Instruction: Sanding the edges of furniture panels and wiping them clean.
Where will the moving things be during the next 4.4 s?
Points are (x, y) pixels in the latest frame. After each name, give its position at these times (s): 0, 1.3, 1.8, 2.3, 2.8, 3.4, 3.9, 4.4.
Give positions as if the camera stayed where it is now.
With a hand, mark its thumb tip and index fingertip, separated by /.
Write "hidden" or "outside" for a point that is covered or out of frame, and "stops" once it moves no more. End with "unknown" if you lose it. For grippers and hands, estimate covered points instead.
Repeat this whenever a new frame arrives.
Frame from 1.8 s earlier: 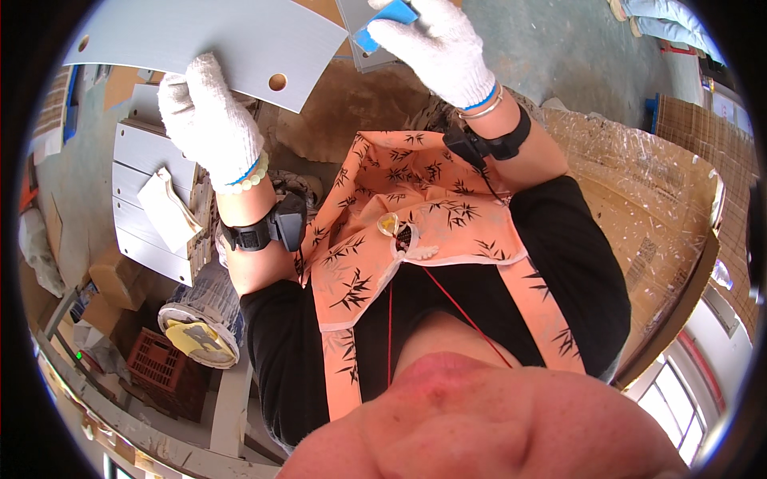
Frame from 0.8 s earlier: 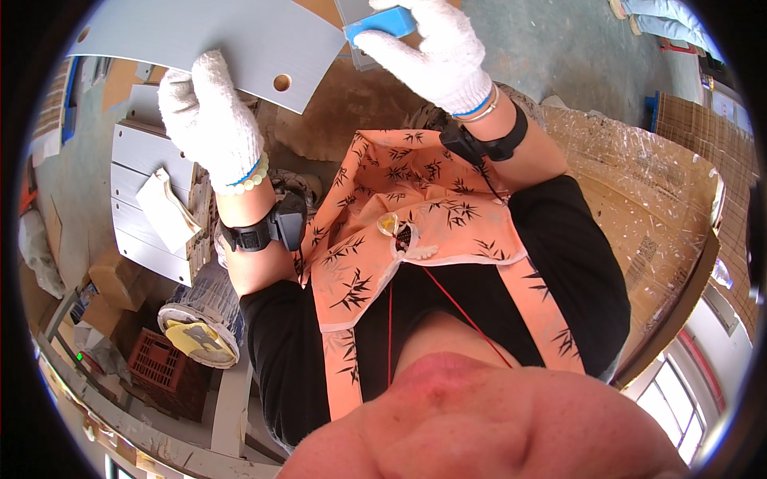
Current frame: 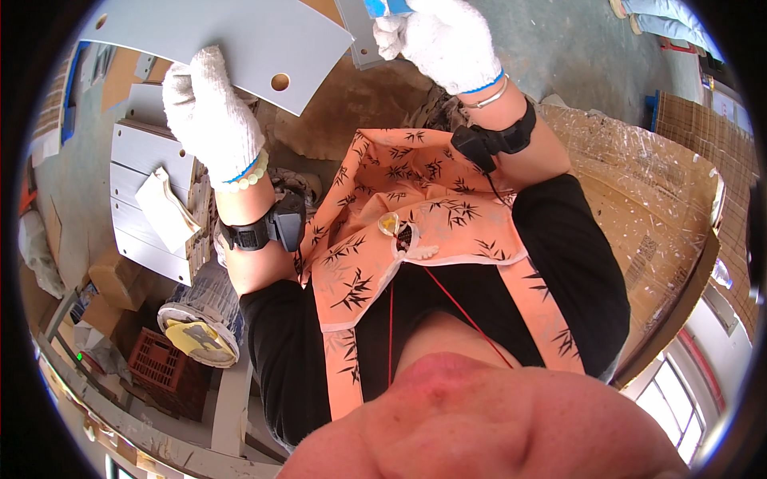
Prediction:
gray furniture panel with holes: (222, 28) (223, 27) (202, 30) (192, 32) (197, 33) (227, 17) (339, 28) (346, 25)
blue sanding block: (385, 6) (383, 20) (380, 9) (360, 13) (380, 8) outside outside outside
left hand: (204, 51)/(211, 61) (230, 66)/(206, 52) (199, 60)/(200, 52) (208, 58)/(207, 54) (216, 57)/(209, 51) (247, 39)/(250, 37) (335, 39)/(333, 42) (344, 35)/(335, 37)
right hand: outside outside outside (381, 13)/(368, 1) outside outside outside outside

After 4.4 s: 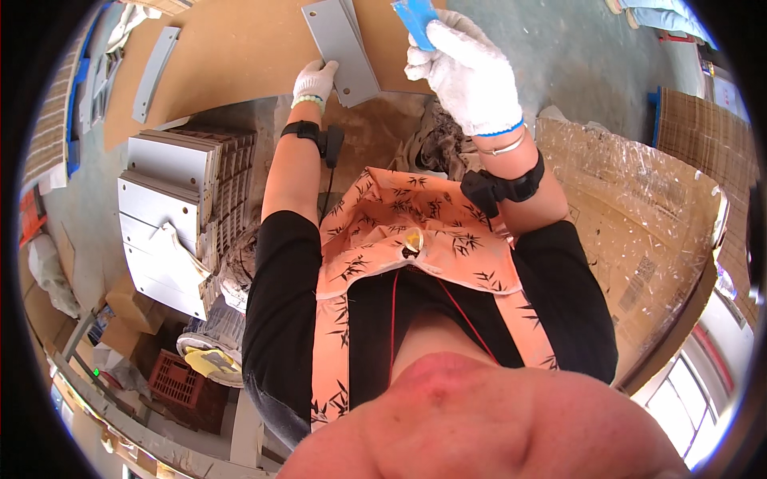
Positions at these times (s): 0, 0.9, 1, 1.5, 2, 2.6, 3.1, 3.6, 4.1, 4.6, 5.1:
gray furniture panel with holes: (339, 51) (348, 51) (350, 51) (347, 51) (342, 56) (333, 67) stops
blue sanding block: (416, 20) (409, 3) (408, 6) (382, 21) (312, 79) (211, 304) (200, 332) (220, 325) (221, 328) (231, 391) (231, 391)
gray furniture panel with holes: (168, 159) (168, 159) (168, 159) (168, 159) (168, 159) (168, 159) hidden hidden hidden (214, 109) (201, 138)
left hand: (338, 64)/(329, 65) (337, 69)/(329, 69) (340, 69)/(333, 67) (345, 74)/(339, 64) (310, 91)/(308, 77) (252, 184)/(233, 170) (204, 318)/(204, 311) (220, 324)/(224, 324) (226, 338)/(223, 336) (217, 321)/(209, 301) (293, 223)/(308, 192)
right hand: (447, 31)/(426, 23) (435, 16)/(420, 9) (432, 19)/(418, 11) (395, 16)/(385, 16) (338, 51)/(326, 28) (269, 186)/(238, 160) (271, 151)/(260, 145) (273, 142)/(269, 136) (269, 134)/(266, 128) (240, 94)/(257, 80) (216, 137)/(223, 104)

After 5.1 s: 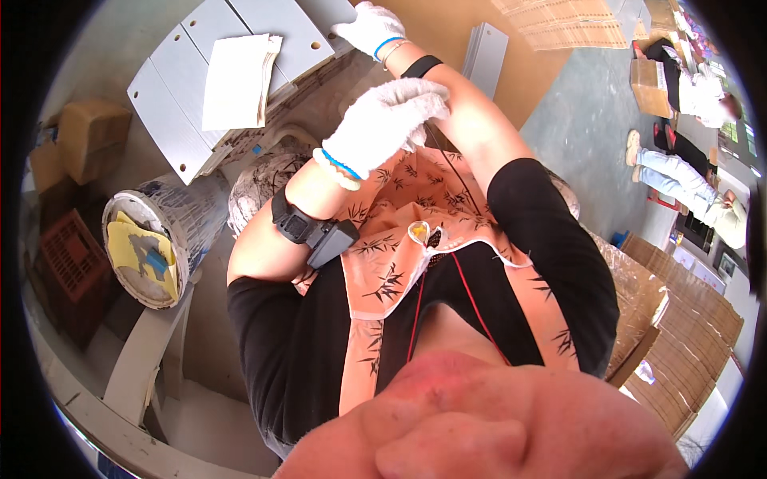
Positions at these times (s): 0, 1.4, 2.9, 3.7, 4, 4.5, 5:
gray furniture panel with holes: (326, 17) (366, 22) (136, 100) (191, 44) (346, 15) (462, 95) (438, 66)
folded white cloth: (240, 81) (240, 81) (240, 81) (379, 7) (447, 74) (522, 87) (486, 62)
left hand: (435, 104)/(448, 99) (288, 20)/(290, 9) (95, 187)/(127, 61) (157, 97)/(223, 6) (328, 41)/(382, 29) (441, 45)/(489, 78) (423, 33)/(449, 54)
right hand: (340, 26)/(363, 13) (404, 25)/(388, 17) (303, 80)/(284, 44) (393, 5)/(378, 6) (401, 109)/(395, 98) (477, 118)/(485, 102) (458, 97)/(462, 75)

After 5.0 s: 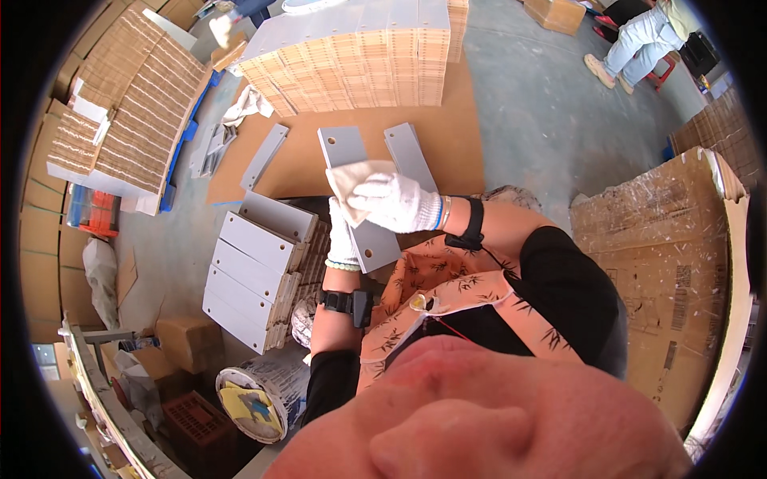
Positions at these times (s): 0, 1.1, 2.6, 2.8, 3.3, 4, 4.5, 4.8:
gray furniture panel with holes: (358, 204) (354, 198) (314, 210) (298, 210) (300, 186) (326, 191) (344, 195) (363, 205)
folded white cloth: (355, 187) (350, 167) (350, 269) (361, 262) (352, 196) (356, 188) (351, 178) (349, 184)
left hand: (326, 197)/(364, 187) (326, 200)/(360, 189) (277, 198)/(317, 171) (256, 205)/(299, 169) (292, 196)/(314, 174) (319, 202)/(336, 186) (347, 204)/(351, 191) (378, 223)/(373, 196)
right hand: (371, 217)/(357, 204) (365, 199)/(352, 182) (361, 279)/(338, 272) (380, 264)/(373, 261) (369, 222)/(361, 217) (368, 219)/(355, 198) (367, 212)/(354, 192) (366, 211)/(347, 192)

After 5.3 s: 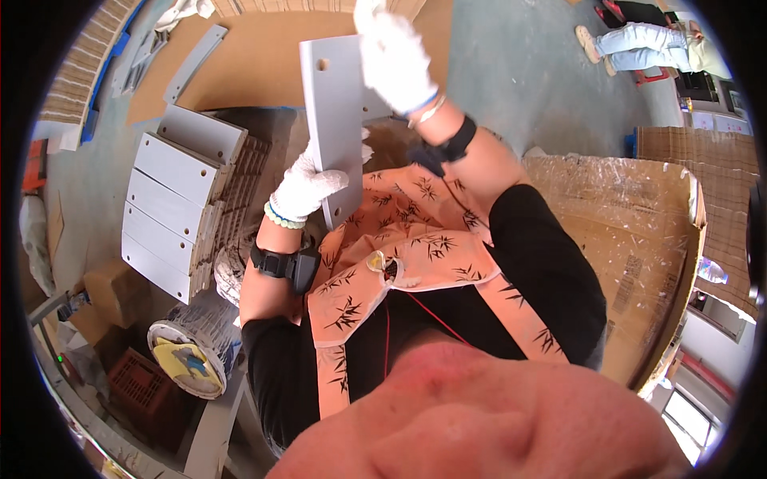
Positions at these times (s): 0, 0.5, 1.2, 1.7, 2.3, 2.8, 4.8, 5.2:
gray furniture panel with holes: (336, 126) (335, 127) (295, 105) (238, 100) (263, 126) (299, 131) (315, 148) (313, 147)
folded white cloth: (373, 24) (387, 49) (354, 33) (299, 98) (295, 140) (302, 112) (336, 78) (335, 77)
left hand: (347, 181)/(355, 129) (341, 179)/(357, 132) (317, 139)/(316, 103) (245, 125)/(244, 106) (254, 137)/(233, 111) (307, 139)/(300, 100) (334, 176)/(319, 114) (335, 176)/(318, 115)
right hand: (356, 51)/(352, 35) (373, 59)/(364, 48) (349, 78)/(340, 63) (303, 119)/(307, 115) (309, 162)/(286, 147) (310, 154)/(291, 122) (334, 107)/(334, 76) (332, 105)/(327, 77)

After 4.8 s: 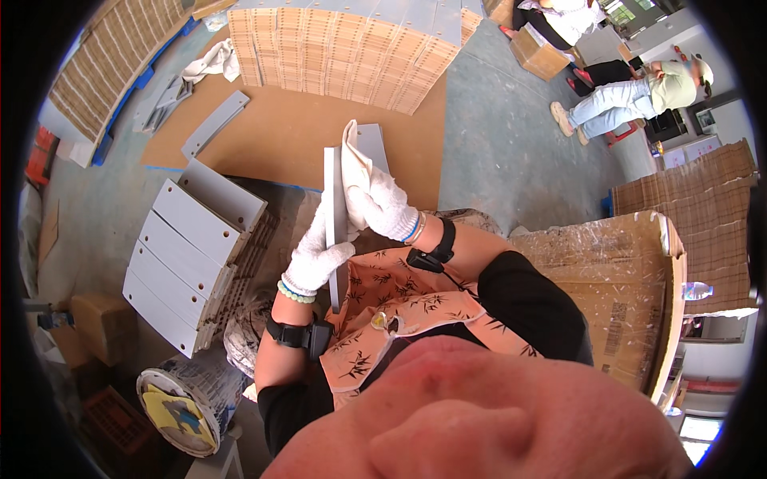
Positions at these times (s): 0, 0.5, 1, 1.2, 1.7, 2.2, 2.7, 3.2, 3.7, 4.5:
gray furniture panel with holes: (334, 225) (334, 224) (332, 224) (328, 223) (327, 222) (258, 200) (293, 194) (317, 209) (317, 230) (287, 221)
folded white cloth: (355, 165) (355, 164) (353, 167) (345, 172) (330, 181) (315, 259) (305, 220) (380, 164) (331, 195) (315, 201)
left hand: (350, 251)/(339, 196) (351, 251)/(339, 196) (348, 248)/(335, 197) (346, 245)/(333, 196) (330, 223)/(322, 194) (238, 200)/(262, 158) (274, 194)/(279, 171) (308, 207)/(332, 182) (311, 216)/(318, 198) (279, 214)/(282, 181)
right hand: (352, 191)/(353, 164) (352, 189)/(347, 164) (351, 193)/(351, 166) (344, 205)/(339, 172) (335, 200)/(319, 172) (335, 282)/(307, 263) (325, 233)/(308, 219) (385, 125)/(369, 122) (336, 236)/(328, 221) (551, 477)/outside

